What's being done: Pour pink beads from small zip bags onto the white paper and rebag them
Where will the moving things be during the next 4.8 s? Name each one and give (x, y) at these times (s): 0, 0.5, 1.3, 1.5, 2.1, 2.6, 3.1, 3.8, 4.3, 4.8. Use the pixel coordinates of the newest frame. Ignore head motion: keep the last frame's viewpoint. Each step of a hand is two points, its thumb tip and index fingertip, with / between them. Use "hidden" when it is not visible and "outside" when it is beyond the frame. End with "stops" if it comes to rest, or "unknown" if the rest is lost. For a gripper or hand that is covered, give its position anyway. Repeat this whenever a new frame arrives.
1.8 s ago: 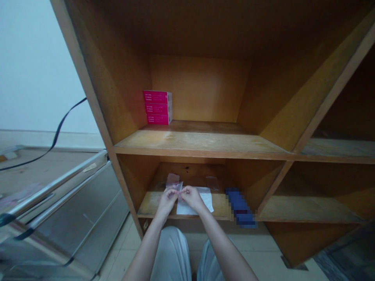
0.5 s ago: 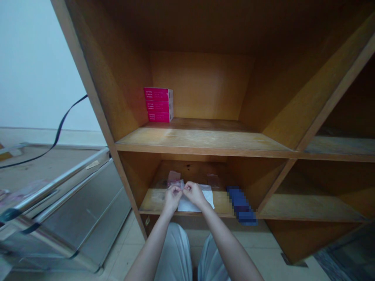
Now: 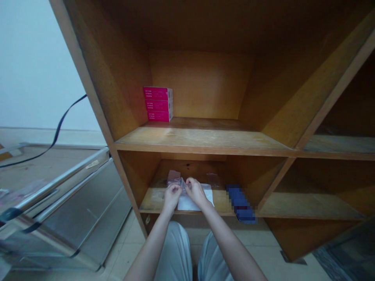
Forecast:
left hand: (180, 189)/(182, 190) (180, 186)/(180, 184) (177, 185)/(176, 178) (172, 184)/(172, 180) (181, 190)/(181, 177) (181, 190)/(180, 179) (179, 191)/(178, 182) (179, 193)/(180, 184) (186, 194)/(187, 185) (187, 194)/(188, 185)
right hand: (189, 187)/(185, 186) (188, 185)/(183, 185) (186, 187)/(184, 187) (187, 184)/(184, 185) (184, 187)/(181, 184) (184, 188)/(181, 183) (195, 180)/(194, 177) (195, 183)/(191, 178) stops

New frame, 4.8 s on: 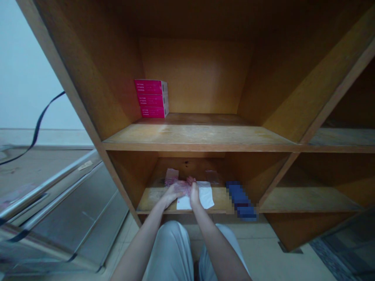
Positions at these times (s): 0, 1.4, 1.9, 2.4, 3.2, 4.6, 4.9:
left hand: (185, 193)/(186, 184) (179, 186)/(179, 180) unknown
right hand: (193, 182)/(189, 177) (174, 203)/(172, 202) (174, 204)/(172, 204) (173, 206)/(171, 205) (190, 190)/(188, 191) (192, 187)/(190, 187) (191, 188)/(188, 189)

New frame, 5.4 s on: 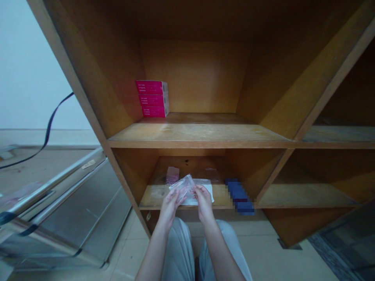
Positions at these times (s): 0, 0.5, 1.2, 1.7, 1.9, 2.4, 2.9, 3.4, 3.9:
small clear zip bag of pink beads: (183, 189) (186, 196) (185, 196) (187, 196) (187, 196) (187, 198) stops
left hand: (179, 191)/(181, 186) (178, 192)/(179, 186) (181, 188)/(181, 187) (185, 188)/(185, 187) (185, 188)/(186, 187) (187, 188)/(187, 188) (188, 190)/(188, 189) (186, 190)/(186, 189) (184, 191)/(186, 191)

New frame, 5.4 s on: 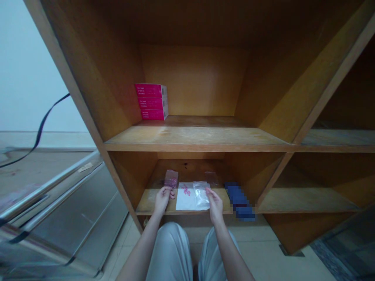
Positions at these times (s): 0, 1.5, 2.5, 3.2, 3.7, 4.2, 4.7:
small clear zip bag of pink beads: (202, 194) hidden (211, 177) stops
left hand: (171, 188)/(172, 189) (176, 193)/(177, 195) (176, 193)/(177, 195) (176, 193)/(176, 196) (174, 191)/(175, 192) (170, 177)/(171, 174) (174, 174)/(172, 177)

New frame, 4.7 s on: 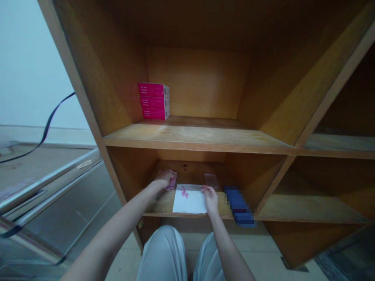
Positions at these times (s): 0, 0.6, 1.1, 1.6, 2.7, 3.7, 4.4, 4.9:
small clear zip bag of pink beads: (171, 179) (166, 166) (174, 189) (170, 191) (168, 193) (165, 192) stops
left hand: (172, 175)/(170, 178) (165, 167)/(166, 167) (168, 188)/(166, 187) (166, 189)/(165, 188) (169, 195)/(171, 193) (167, 191)/(169, 191) (167, 192)/(169, 192) (167, 192)/(167, 195)
right hand: (205, 190)/(203, 188) (205, 190)/(203, 188) (202, 191)/(200, 188) (186, 191)/(185, 187) (176, 192)/(173, 195) (169, 191)/(168, 194) (169, 192)/(169, 197) (163, 192)/(169, 191)

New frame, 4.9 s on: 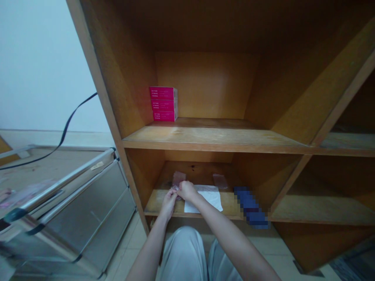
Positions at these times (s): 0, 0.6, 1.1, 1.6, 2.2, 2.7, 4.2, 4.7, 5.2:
small clear zip bag of pink beads: (175, 190) (178, 191) (178, 192) (179, 188) (180, 189) (181, 187) (183, 191) (183, 191) (186, 191)
left hand: (179, 192)/(178, 194) (179, 192)/(178, 195) (180, 191)/(179, 192) (175, 189)/(174, 183) (176, 189)/(174, 183) (185, 195)/(185, 186) (185, 193)/(184, 185) (185, 193)/(184, 186) (190, 193)/(188, 185)
right hand: (175, 191)/(180, 191) (183, 189)/(183, 188) (183, 188)/(182, 187) (187, 185)/(184, 185) (188, 187)/(187, 188) (189, 183)/(188, 182) (201, 175)/(199, 176) (203, 184)/(200, 178) (204, 185)/(200, 179)

